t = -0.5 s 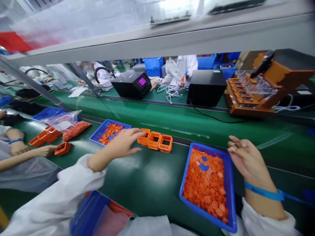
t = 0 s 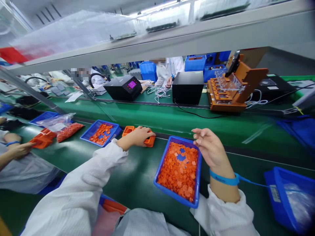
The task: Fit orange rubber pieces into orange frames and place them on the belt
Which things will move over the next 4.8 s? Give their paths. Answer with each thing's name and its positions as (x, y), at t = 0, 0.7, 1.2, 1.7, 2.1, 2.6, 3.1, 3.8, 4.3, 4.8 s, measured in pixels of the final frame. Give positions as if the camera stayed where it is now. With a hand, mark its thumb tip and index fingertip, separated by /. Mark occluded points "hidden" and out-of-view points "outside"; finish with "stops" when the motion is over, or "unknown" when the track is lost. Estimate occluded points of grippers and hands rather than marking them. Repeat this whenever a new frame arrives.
stack of orange frames: (150, 140) (146, 134) (182, 155) (202, 139) (202, 136) (200, 139) (191, 142) (183, 147) (188, 144) (186, 145)
small orange rubber piece: hidden hidden hidden hidden hidden (177, 143) (172, 136) (172, 138) hidden hidden
left hand: (146, 145)/(155, 136) (151, 149)/(157, 130) (182, 164)/(193, 149) (180, 186)/(187, 164) (182, 166)/(183, 167) (176, 142)/(178, 146) (171, 137)/(171, 135) (174, 136)/(179, 141) (186, 164)/(180, 134) (183, 160)/(176, 134)
right hand: (194, 141)/(201, 138) outside (185, 151)/(174, 135) (210, 138)/(202, 127) (208, 138)/(204, 126) (205, 143)/(205, 126) (192, 149)/(198, 131) (175, 155)/(184, 138) (192, 156)/(198, 133) (192, 158)/(198, 135)

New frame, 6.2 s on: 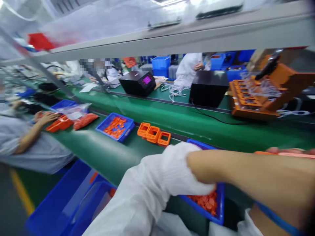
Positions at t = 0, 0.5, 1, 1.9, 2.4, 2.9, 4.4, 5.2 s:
stack of orange frames: hidden hidden (295, 168) (252, 153) (250, 154) (250, 154) (247, 155) (222, 154)

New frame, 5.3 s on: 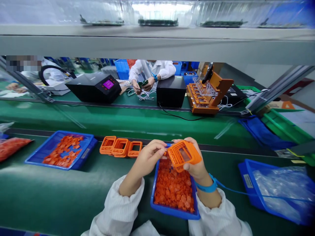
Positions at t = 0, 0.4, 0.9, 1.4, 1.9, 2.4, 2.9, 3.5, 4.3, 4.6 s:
stack of orange frames: (184, 155) (178, 158) (177, 159) (179, 154) (179, 154) (176, 153) (193, 159) (187, 161) (203, 153) (198, 154)
left hand: (165, 149)/(166, 153) (166, 151)/(169, 149) (167, 150)/(170, 155) (171, 162)/(170, 167) (171, 161)/(169, 167) (169, 161)/(167, 166) (157, 153)/(154, 158) (187, 185)/(173, 160) (180, 168)/(173, 146) (183, 171)/(172, 145)
right hand: (183, 168)/(185, 142) (175, 169)/(178, 144) (176, 171)/(176, 144) (168, 162)/(173, 142) (169, 163)/(173, 143) (166, 162)/(172, 143) (205, 173)/(195, 141) (196, 184)/(190, 146) (226, 170)/(216, 136) (216, 171)/(209, 140)

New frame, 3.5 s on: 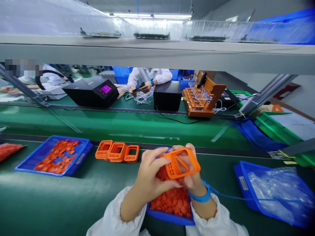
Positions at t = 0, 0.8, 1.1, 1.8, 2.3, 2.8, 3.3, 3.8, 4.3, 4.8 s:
stack of orange frames: (182, 163) (198, 154) (192, 155) (194, 156) (192, 156) (190, 156) (182, 156) (175, 158) (173, 160) (173, 163)
left hand: (182, 187)/(169, 162) (176, 171)/(169, 149) (179, 173)/(167, 148) (166, 158)/(168, 161) (172, 184)/(173, 182) (172, 174)/(175, 174) (161, 155)/(161, 152) (160, 152)/(158, 154) (163, 153)/(165, 156) (163, 154)/(165, 157)
right hand: (190, 185)/(185, 148) (218, 170)/(209, 138) (209, 172)/(203, 142) (213, 170)/(204, 141) (207, 169)/(202, 140) (199, 168)/(197, 140) (184, 174)/(187, 143) (173, 180)/(176, 146) (167, 180)/(171, 150) (163, 183)/(172, 154)

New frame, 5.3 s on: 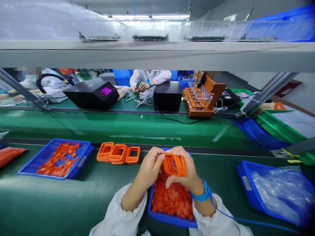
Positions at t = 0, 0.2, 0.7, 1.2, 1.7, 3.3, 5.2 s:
stack of orange frames: (175, 165) (174, 163) (173, 165) (180, 169) (179, 168) (187, 160) (188, 160)
left hand: (163, 154)/(164, 156) (162, 152)/(162, 155) (159, 153)/(157, 158) (173, 194)/(164, 156) (172, 191)/(165, 155) (173, 173)/(174, 153) (179, 178)/(183, 171)
right hand: (166, 190)/(173, 155) (167, 187)/(173, 153) (167, 184)/(175, 157) (182, 198)/(191, 157) (183, 197)/(190, 155) (204, 174)/(197, 144) (204, 174)/(193, 141)

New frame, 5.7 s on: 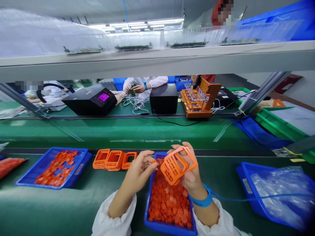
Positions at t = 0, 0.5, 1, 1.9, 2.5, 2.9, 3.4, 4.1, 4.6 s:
stack of orange frames: (178, 165) (169, 165) (168, 166) (167, 167) (167, 168) (167, 165) (168, 167) (176, 167) (170, 170)
left hand: (156, 163)/(156, 158) (156, 159)/(158, 163) (161, 161)/(161, 160) (155, 164)/(153, 168) (158, 163)/(157, 171) (158, 161)/(157, 168) (156, 162)/(157, 164) (156, 172)/(153, 166) (165, 191)/(158, 158)
right hand: (191, 178)/(184, 144) (164, 189)/(168, 153) (164, 188)/(166, 154) (166, 189)/(165, 153) (166, 186)/(164, 154) (166, 186)/(165, 152) (169, 193)/(168, 154) (183, 190)/(181, 151) (178, 198)/(176, 154)

